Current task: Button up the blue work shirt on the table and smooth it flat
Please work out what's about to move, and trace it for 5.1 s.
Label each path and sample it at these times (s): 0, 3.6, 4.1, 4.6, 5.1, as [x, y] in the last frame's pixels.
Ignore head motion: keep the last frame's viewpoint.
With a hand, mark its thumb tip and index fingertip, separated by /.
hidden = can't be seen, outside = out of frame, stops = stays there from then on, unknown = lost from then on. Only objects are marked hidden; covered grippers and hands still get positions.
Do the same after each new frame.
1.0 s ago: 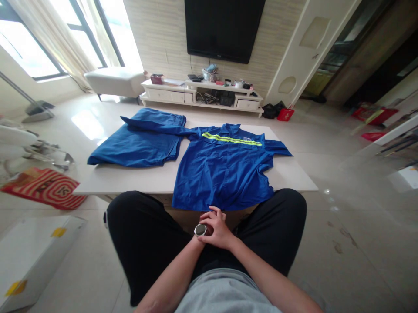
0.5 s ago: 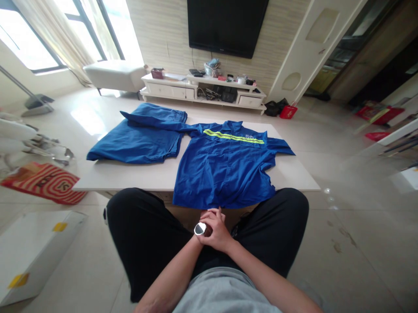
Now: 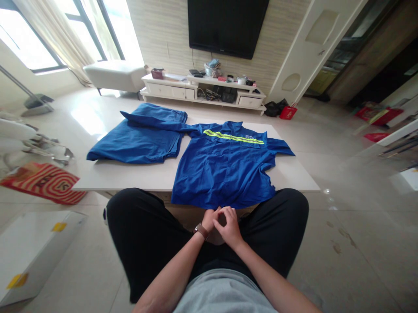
blue work shirt with reflective stripe: [227, 159] [227, 165] [227, 162] [225, 151] [226, 147]
right hand: [216, 219]/[218, 216] [221, 209]/[216, 201] [241, 183]/[241, 173] unknown

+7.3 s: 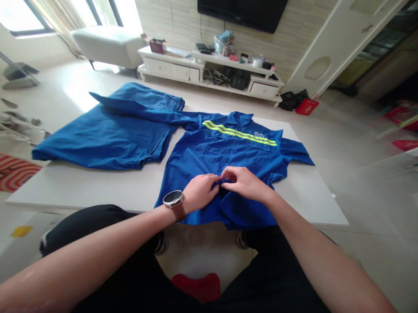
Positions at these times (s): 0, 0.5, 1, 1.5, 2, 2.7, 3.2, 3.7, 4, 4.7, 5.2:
left hand: [218, 186]/[221, 187] [216, 188]/[220, 188] [215, 188]/[217, 190] [215, 189]/[217, 188] [215, 186]/[219, 186] [216, 185]/[217, 189] [216, 190]/[214, 195] [215, 187]/[216, 187] [215, 188]/[216, 188] [219, 196]/[216, 200] [218, 196]/[219, 198]

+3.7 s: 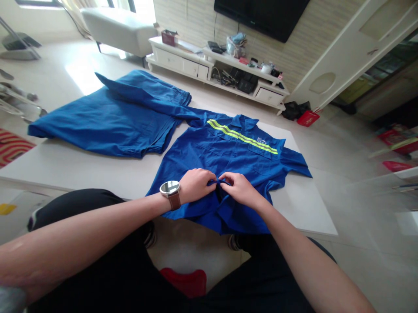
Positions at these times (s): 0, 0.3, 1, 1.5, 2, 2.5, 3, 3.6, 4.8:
blue work shirt with reflective stripe: [231, 163] [230, 165] [230, 165] [230, 164] [229, 168] [230, 171] [229, 173] [228, 176] [228, 177]
left hand: [215, 185]/[216, 185] [215, 185]/[215, 186] [217, 194]/[214, 198] [217, 194]/[218, 196] [210, 189]/[213, 178] [206, 197]/[204, 197] [215, 197]/[213, 195] [220, 194]/[222, 194] [219, 194]/[222, 194]
right hand: [223, 185]/[218, 184] [223, 184]/[218, 185] [227, 188]/[222, 188] [228, 185]/[225, 187] [236, 192]/[232, 183] [231, 199]/[228, 193] [238, 196]/[233, 193] [227, 197]/[224, 193] [229, 192]/[226, 192]

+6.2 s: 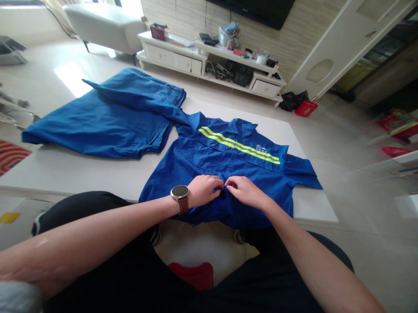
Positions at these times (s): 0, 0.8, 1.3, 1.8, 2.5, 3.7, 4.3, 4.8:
blue work shirt with reflective stripe: [229, 171] [228, 172] [231, 174] [230, 174] [227, 177] [222, 183] stops
left hand: [218, 191]/[222, 191] [218, 191]/[221, 192] [220, 189]/[222, 182] [215, 203]/[225, 189] [224, 194]/[222, 186] [221, 184]/[221, 187] [222, 185]/[223, 188] [221, 187]/[225, 189]
right hand: [228, 187]/[224, 190] [229, 188]/[226, 191] [254, 199]/[255, 201] [237, 189]/[231, 186] [234, 182]/[232, 184] [226, 187]/[224, 186] [229, 182]/[225, 184] [232, 179]/[230, 180]

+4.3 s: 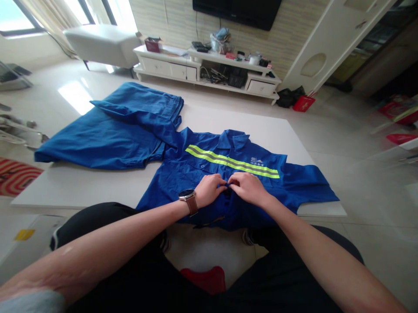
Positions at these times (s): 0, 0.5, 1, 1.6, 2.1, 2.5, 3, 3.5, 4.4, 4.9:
blue work shirt with reflective stripe: [226, 186] [227, 186] [227, 186] [229, 190] [229, 195] stops
left hand: [226, 187]/[227, 190] [225, 189]/[229, 190] [221, 192]/[225, 184] [224, 200]/[227, 195] [230, 190]/[225, 183] [226, 189]/[225, 187] [224, 185]/[225, 187] [225, 185]/[226, 187] [222, 182]/[227, 181] [222, 182]/[226, 183]
right hand: [232, 184]/[229, 186] [235, 180]/[234, 181] [247, 185]/[234, 182] [237, 178]/[238, 177] [232, 185]/[234, 189] [231, 187]/[233, 190] [230, 188]/[230, 187] [233, 183]/[228, 183] [231, 180]/[227, 182] [232, 176]/[231, 178]

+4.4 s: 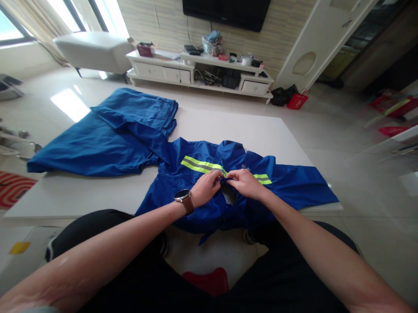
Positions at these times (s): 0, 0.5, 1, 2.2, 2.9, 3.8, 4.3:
left hand: [218, 183]/[224, 181] [219, 183]/[223, 184] [222, 191]/[225, 190] [216, 198]/[220, 195] [216, 199]/[219, 195] [216, 199]/[222, 194] [212, 190]/[218, 186]
right hand: [227, 181]/[223, 182] [228, 177]/[228, 178] [227, 168]/[229, 171] [255, 164]/[249, 160] [238, 163]/[240, 157] [254, 150]/[252, 145] [244, 162]/[246, 147]

